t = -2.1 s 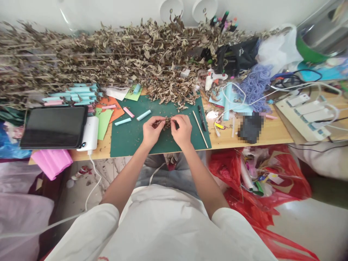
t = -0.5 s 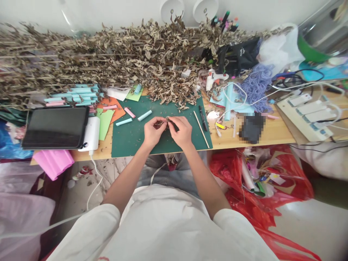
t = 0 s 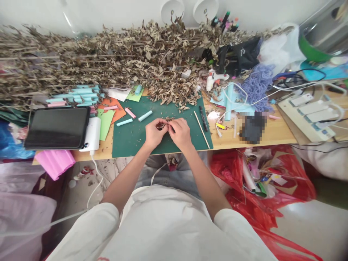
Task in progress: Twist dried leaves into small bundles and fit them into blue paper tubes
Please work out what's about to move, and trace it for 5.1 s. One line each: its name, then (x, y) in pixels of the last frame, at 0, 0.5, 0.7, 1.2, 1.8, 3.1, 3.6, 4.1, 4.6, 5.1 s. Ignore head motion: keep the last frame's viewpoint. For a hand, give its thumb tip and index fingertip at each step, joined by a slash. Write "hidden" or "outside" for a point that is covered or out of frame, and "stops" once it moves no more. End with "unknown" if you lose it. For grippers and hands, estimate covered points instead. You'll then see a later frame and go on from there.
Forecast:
right hand: (169, 124)/(167, 126) (171, 123)/(168, 118) (169, 123)/(166, 122) (170, 124)/(167, 125) (173, 121)/(170, 120) (172, 121)/(170, 122) (172, 123)/(169, 119) (169, 123)/(167, 123) (170, 124)/(168, 125) (171, 122)/(170, 123)

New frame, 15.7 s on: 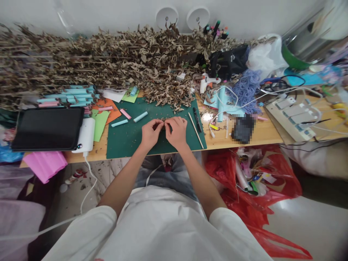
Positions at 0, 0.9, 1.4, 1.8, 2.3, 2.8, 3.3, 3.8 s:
left hand: (163, 123)/(164, 124) (162, 124)/(164, 123) (162, 123)/(163, 120) (163, 123)/(163, 121) (162, 122)/(163, 121) (162, 122)/(164, 121) (160, 120)/(162, 121) (151, 117)/(153, 113)
right hand: (166, 123)/(165, 125) (166, 124)/(165, 125) (168, 123)/(165, 120) (165, 123)/(164, 123) (167, 122)/(167, 122) (165, 123)/(164, 123) (170, 122)/(167, 121) (177, 119)/(170, 117)

